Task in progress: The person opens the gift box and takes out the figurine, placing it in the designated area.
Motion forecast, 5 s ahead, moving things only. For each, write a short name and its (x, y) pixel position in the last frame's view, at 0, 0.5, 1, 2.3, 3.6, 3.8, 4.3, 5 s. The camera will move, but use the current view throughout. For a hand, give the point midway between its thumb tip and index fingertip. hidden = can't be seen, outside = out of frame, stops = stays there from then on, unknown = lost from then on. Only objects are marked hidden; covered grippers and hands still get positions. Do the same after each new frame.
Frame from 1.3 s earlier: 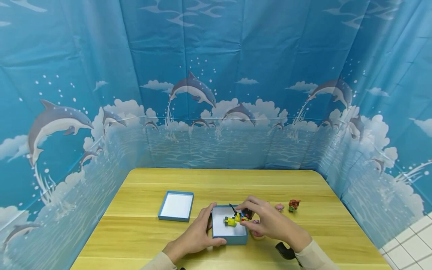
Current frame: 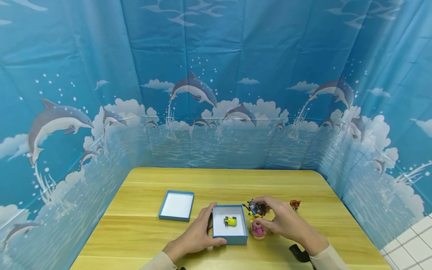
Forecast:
dark-hatted yellow figurine with staff: (258, 211) (263, 210) (270, 210) (284, 208) (294, 216) (294, 217) (292, 222) (290, 224)
right hand: (260, 212) (265, 211) (272, 212) (287, 208) (298, 216) (297, 219) (295, 224) (292, 225)

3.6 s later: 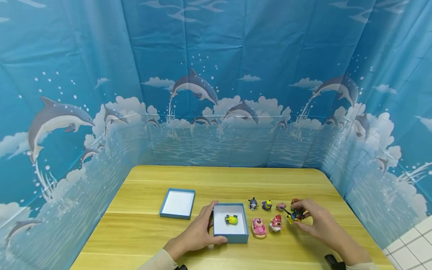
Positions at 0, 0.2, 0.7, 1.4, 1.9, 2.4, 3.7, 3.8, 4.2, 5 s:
dark-hatted yellow figurine with staff: (296, 215) (296, 217) (294, 222) stops
right hand: (299, 216) (299, 218) (296, 223) (293, 224) (292, 222) (292, 219) (256, 215) (254, 215) (245, 212) (240, 213)

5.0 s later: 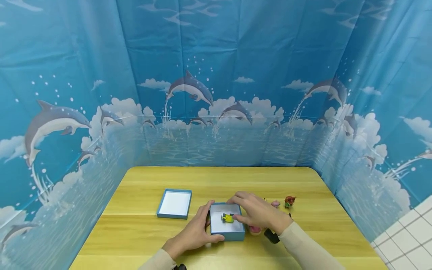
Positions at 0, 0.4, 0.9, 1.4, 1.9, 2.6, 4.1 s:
right hand: (236, 211) (233, 213) (231, 218) (229, 222) (228, 224) (228, 225) (228, 221)

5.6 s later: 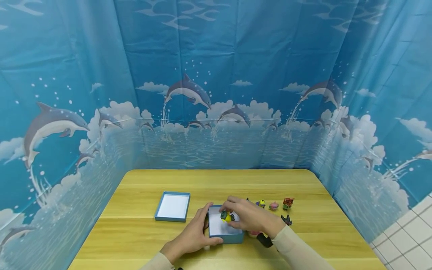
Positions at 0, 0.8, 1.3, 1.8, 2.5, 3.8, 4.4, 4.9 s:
small yellow minion figurine: (227, 217) (230, 215) (233, 213) (236, 212) (245, 211) (261, 209) (270, 207) (276, 206)
right hand: (230, 218) (233, 215) (236, 217) (238, 214) (250, 213) (263, 207) (272, 205) (279, 204)

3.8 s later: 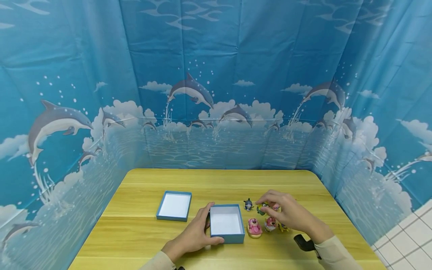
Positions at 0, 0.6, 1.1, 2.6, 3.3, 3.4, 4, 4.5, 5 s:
small yellow minion figurine: (263, 209) (272, 208) (278, 207) (292, 207) (299, 210) (299, 211) (300, 217) (299, 220) (299, 222)
right hand: (264, 207) (274, 205) (281, 205) (295, 207) (302, 209) (303, 210) (302, 216) (301, 220) (301, 223)

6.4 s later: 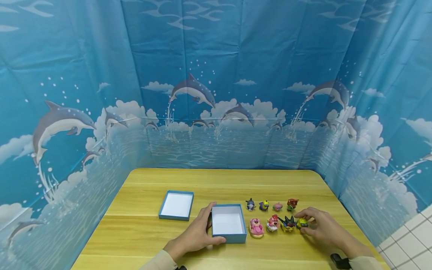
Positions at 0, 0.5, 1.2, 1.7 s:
right hand: (303, 225) (304, 223) (306, 220) (304, 215)

